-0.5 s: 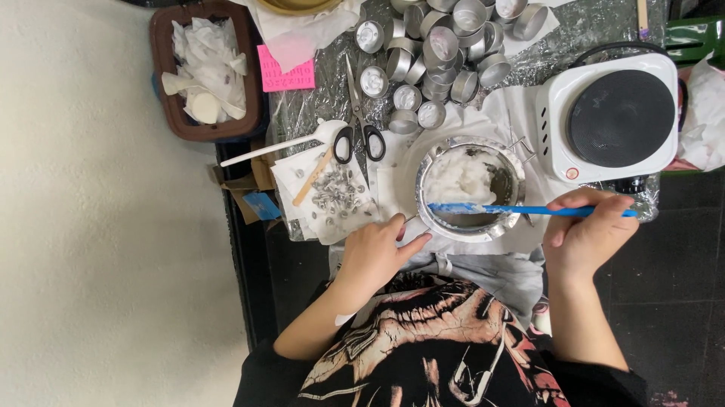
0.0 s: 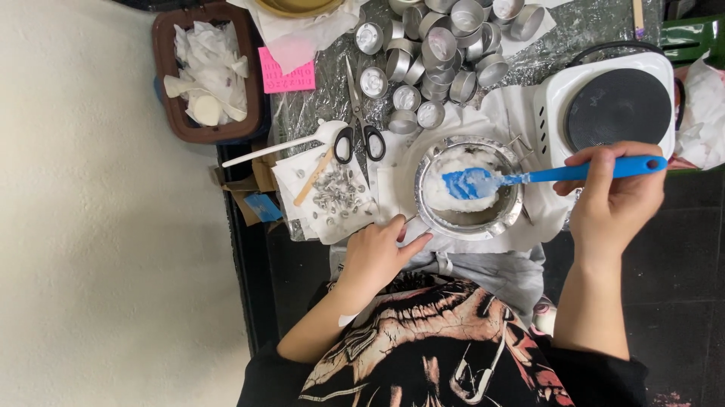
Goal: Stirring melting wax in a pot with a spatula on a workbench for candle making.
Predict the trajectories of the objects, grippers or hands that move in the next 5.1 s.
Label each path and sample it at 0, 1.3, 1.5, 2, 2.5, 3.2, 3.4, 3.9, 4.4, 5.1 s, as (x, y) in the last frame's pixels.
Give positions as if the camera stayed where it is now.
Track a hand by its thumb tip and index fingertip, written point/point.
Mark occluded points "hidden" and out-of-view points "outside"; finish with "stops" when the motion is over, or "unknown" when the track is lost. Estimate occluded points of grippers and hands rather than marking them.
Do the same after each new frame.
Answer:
blue silicone spatula: (551, 175) (480, 195) (543, 195) (470, 211) (518, 202) (586, 216) (526, 204) (538, 208) (571, 205) (609, 187)
left hand: (429, 239)/(399, 239) (440, 249)/(408, 247) (439, 248)/(408, 244) (437, 250)/(408, 241) (435, 245)/(405, 242) (434, 246)/(405, 243) (434, 246)/(405, 240) (435, 246)/(405, 243) (437, 245)/(407, 242) (418, 235)/(398, 229)
right hand: (606, 153)/(610, 160) (496, 224)/(500, 218) (590, 214)/(577, 217) (494, 239)/(487, 226) (575, 187)/(559, 202) (694, 229)/(636, 222) (587, 225)/(565, 219) (618, 228)/(575, 215) (646, 228)/(596, 221) outside/(675, 191)

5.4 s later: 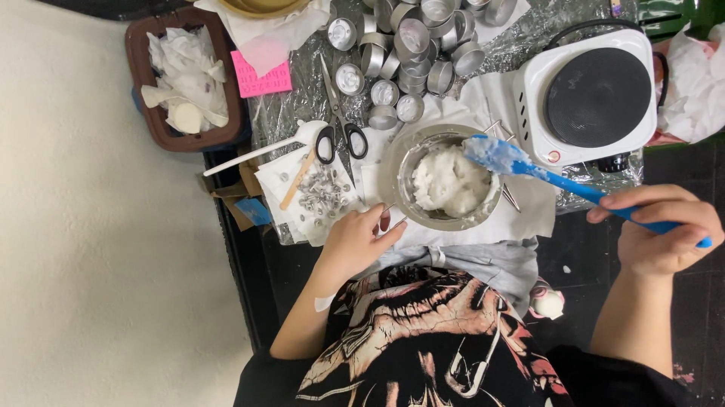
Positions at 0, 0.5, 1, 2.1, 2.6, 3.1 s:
blue silicone spatula: (578, 189) (526, 234) (537, 209) (572, 181) (557, 174) (514, 169)
steel wax melting pot: (446, 176) (452, 181) (463, 183) (467, 187) (469, 185) (443, 172)
left hand: (403, 230)/(388, 221) (411, 231)/(389, 228) (419, 233)/(393, 232) (425, 239)/(397, 237) (426, 237)/(399, 233) (408, 227)/(381, 230)
right hand: (695, 235)/(647, 211) (646, 285)/(585, 259) (563, 220)/(557, 228) (694, 169)/(626, 184) (688, 163)/(611, 179) (542, 162)/(556, 158)

